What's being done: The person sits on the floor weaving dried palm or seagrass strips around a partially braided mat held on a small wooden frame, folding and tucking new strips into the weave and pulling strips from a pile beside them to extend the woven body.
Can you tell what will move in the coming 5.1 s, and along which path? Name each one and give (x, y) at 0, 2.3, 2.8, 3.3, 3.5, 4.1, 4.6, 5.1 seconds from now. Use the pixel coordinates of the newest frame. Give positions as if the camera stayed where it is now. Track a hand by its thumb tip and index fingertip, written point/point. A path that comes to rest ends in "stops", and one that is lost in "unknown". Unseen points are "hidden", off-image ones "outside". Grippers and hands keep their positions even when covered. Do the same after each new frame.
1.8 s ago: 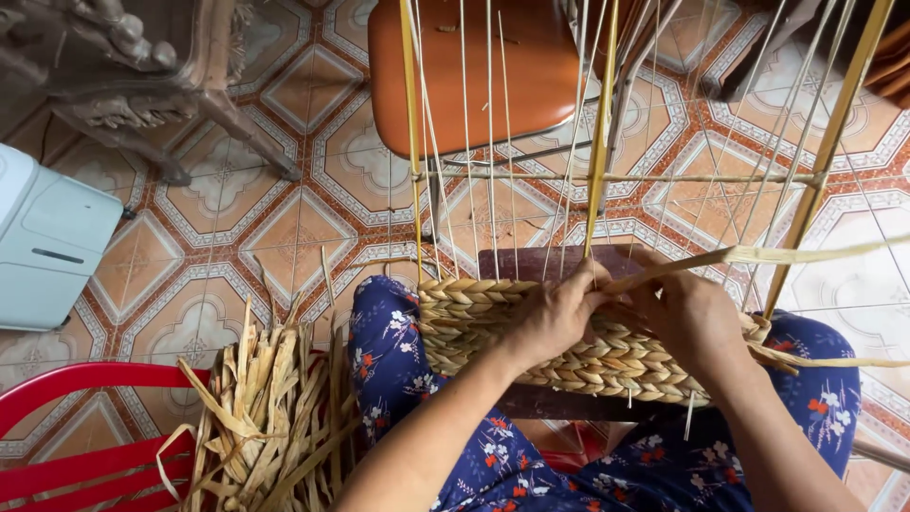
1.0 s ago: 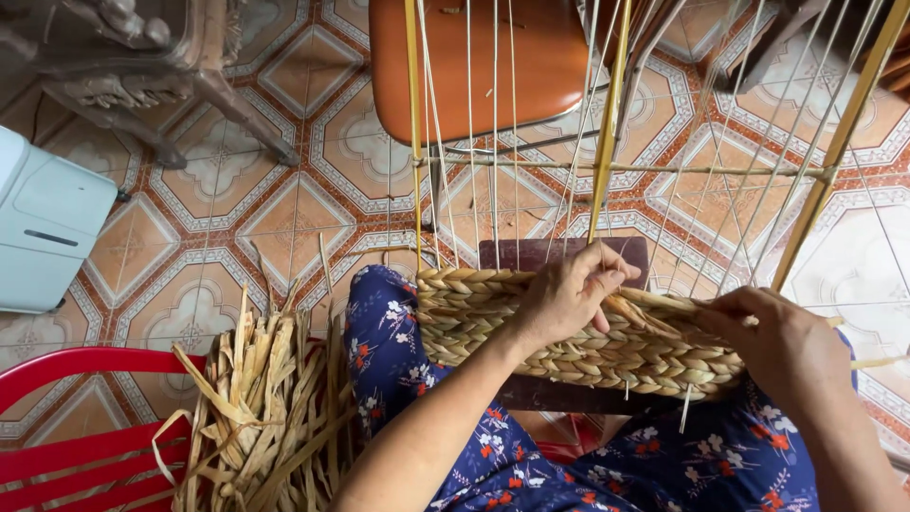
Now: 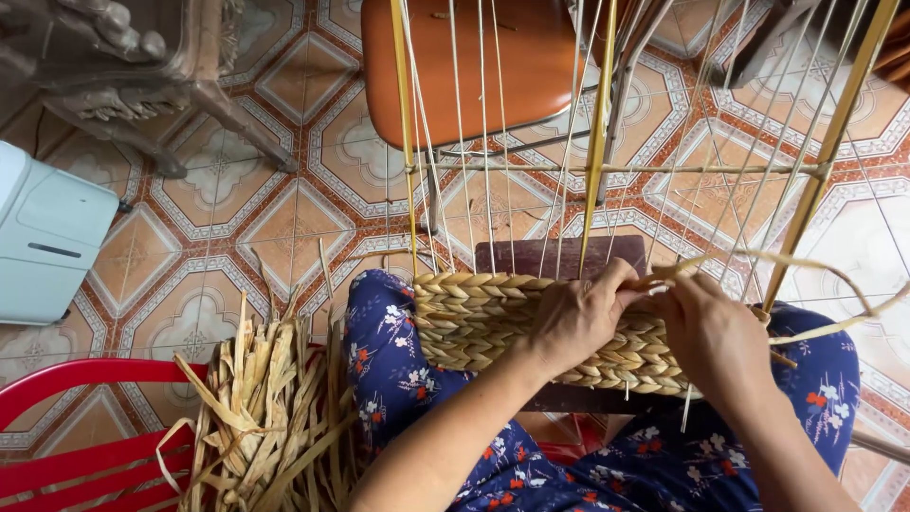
braided seagrass mat on stick frame: (583, 336) (554, 334) (554, 334) (578, 338) (588, 339) stops
dried seagrass strip: hidden (288, 374) (552, 366) (713, 350) (718, 344) (794, 341) (775, 333) hidden
left hand: (631, 287)/(621, 285) (294, 387)/(306, 384) (531, 379)/(540, 360) (629, 298)/(628, 276) (645, 292)/(644, 281) (640, 310)/(634, 303) (642, 292)/(646, 288) (641, 291)/(642, 283)

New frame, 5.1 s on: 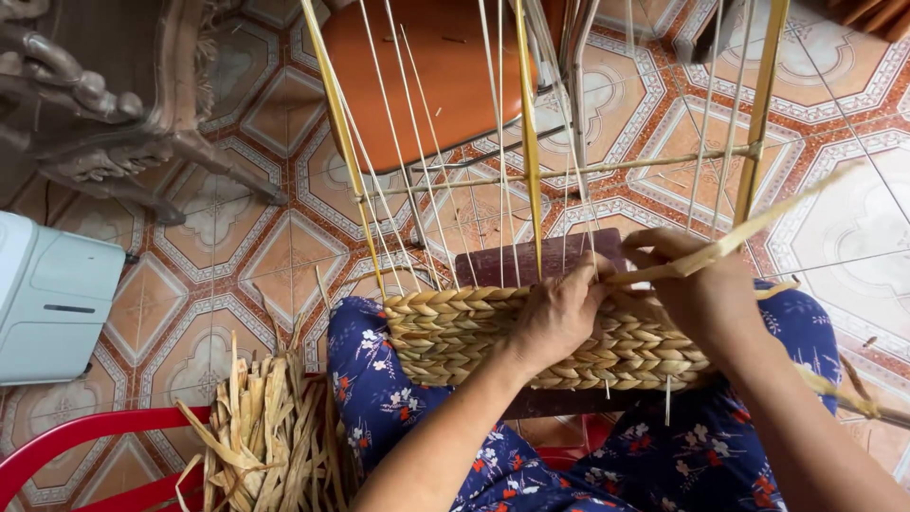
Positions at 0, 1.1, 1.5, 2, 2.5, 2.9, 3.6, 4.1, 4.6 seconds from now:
braided seagrass mat on stick frame: (562, 337) (553, 337) (556, 340) (550, 338) (551, 341) (548, 342) (552, 340) (557, 356) (541, 342)
left hand: (607, 283)/(607, 275) (611, 276)/(609, 253) (647, 281)/(636, 287) (624, 282)/(627, 281) (632, 278)/(634, 279) (633, 270)/(635, 263) (676, 296)/(667, 293) (655, 302)/(655, 299) (658, 281)/(663, 280)
right hand: (640, 273)/(641, 251) (649, 336)/(664, 300) (683, 301)/(685, 279) (733, 262)/(716, 261) (788, 271)/(806, 212) (794, 294)/(795, 282) (741, 284)/(728, 262) (699, 286)/(697, 275) (746, 285)/(728, 269)

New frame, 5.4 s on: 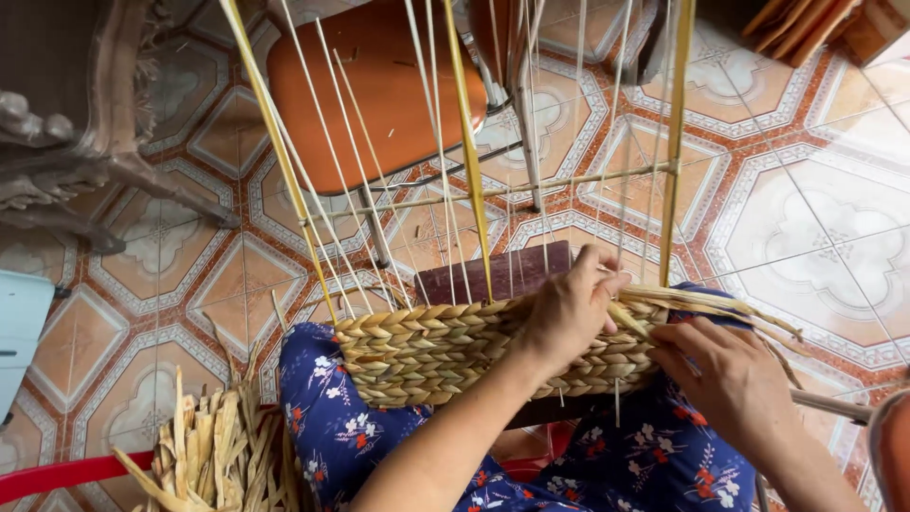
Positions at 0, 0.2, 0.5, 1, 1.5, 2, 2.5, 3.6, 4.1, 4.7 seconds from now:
braided seagrass mat on stick frame: (500, 351) (497, 357) (495, 360) (492, 363) (492, 357) (492, 356) (493, 359) (469, 363) (478, 361) (486, 347)
left hand: (620, 280)/(614, 265) (626, 295)/(625, 285) (614, 284)/(604, 283) (612, 283)/(610, 284) (635, 293)/(640, 283) (609, 279)/(603, 263) (655, 302)/(648, 295) (613, 277)/(608, 282) (626, 268)/(627, 271) (587, 276)/(586, 279)
right hand: (657, 353)/(666, 330) (669, 319)/(667, 299) (651, 301)/(645, 282) (709, 279)/(686, 279) (684, 287)/(680, 258) (690, 328)/(707, 298) (689, 296)/(687, 278) (632, 258)/(625, 249) (665, 266)/(656, 265) (767, 278)/(751, 275)

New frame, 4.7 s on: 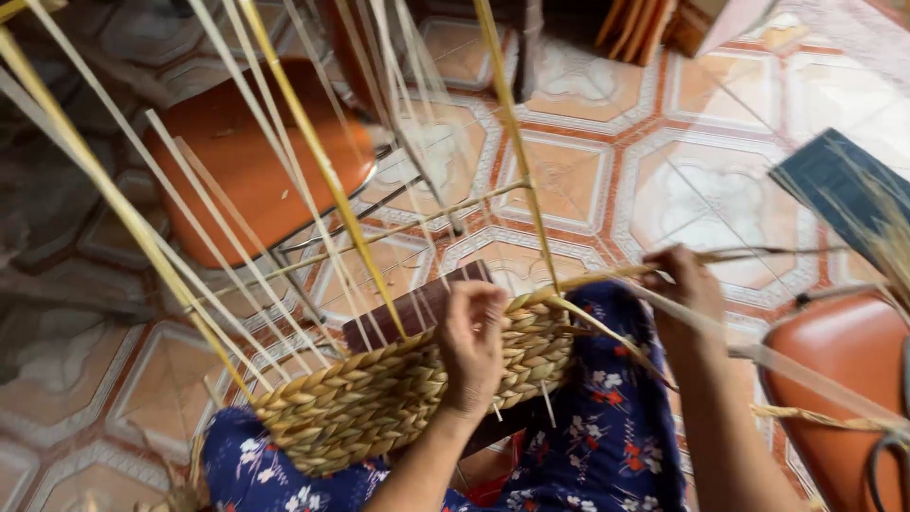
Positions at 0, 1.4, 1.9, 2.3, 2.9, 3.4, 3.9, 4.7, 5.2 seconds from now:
left hand: (499, 294)/(502, 295) (531, 283)/(532, 277) (546, 286)/(530, 288) (522, 367)/(534, 375) (527, 301)/(531, 303) (543, 311)/(549, 299) (515, 312)/(502, 297) (480, 279)/(503, 279) (512, 295)/(521, 271)
right hand: (665, 260)/(653, 260) (556, 298)/(541, 278) (563, 303)/(555, 273) (577, 308)/(563, 271) (556, 285)/(554, 276) (551, 282)/(542, 269) (544, 275)/(555, 268) (533, 286)/(535, 274) (535, 279)/(529, 269)

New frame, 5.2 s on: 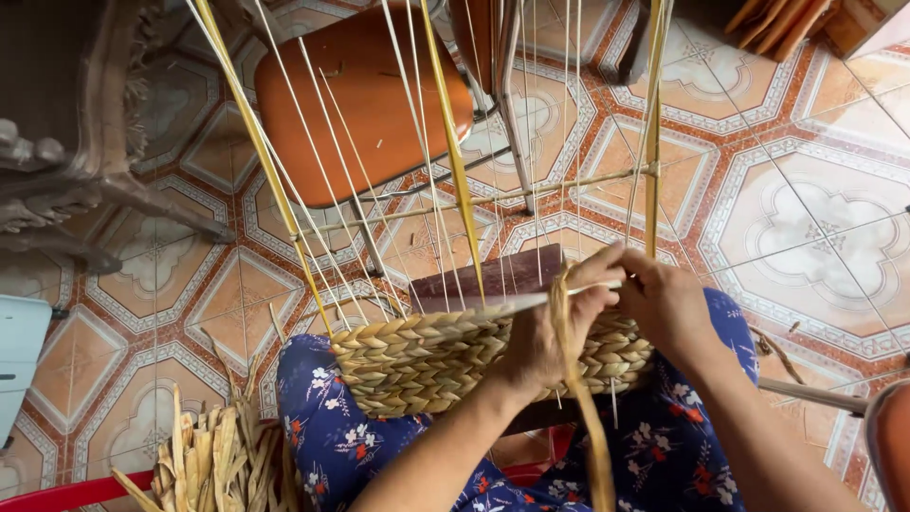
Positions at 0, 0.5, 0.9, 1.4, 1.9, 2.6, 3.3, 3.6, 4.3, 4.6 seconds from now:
left hand: (602, 288)/(614, 264) (556, 314)/(552, 297) (560, 290)/(565, 278) (583, 273)/(578, 254) (588, 287)/(577, 267) (523, 314)/(511, 306) (553, 316)/(558, 294) (532, 303)/(536, 296) (568, 247)/(558, 246) (562, 296)/(544, 247)
right hand: (615, 275)/(610, 263) (608, 272)/(613, 266) (621, 284)/(610, 262) (596, 280)/(598, 271) (598, 269)/(596, 266) (590, 278)/(586, 267) (605, 273)/(606, 257) (584, 303)/(572, 269) (587, 271)/(585, 258) (572, 287)/(568, 277)

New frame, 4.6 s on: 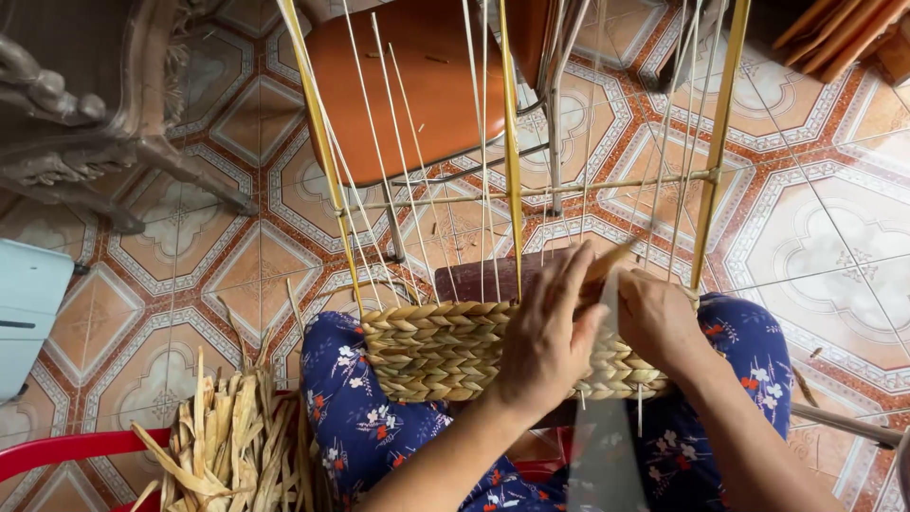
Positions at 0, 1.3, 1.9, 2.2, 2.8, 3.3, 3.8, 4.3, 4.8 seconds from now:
left hand: (607, 301)/(590, 249) (572, 319)/(561, 317) (605, 277)/(594, 280) (572, 304)/(559, 264) (540, 307)/(538, 283) (570, 281)/(553, 268) (580, 332)/(563, 283) (605, 283)/(600, 286) (566, 329)/(558, 341)
right hand: (604, 293)/(600, 282) (591, 308)/(583, 286) (609, 279)/(610, 278) (589, 286)/(587, 282) (591, 275)/(601, 275) (592, 285)/(604, 273) (594, 285)/(599, 277) (609, 286)/(610, 276) (601, 279)/(602, 273)

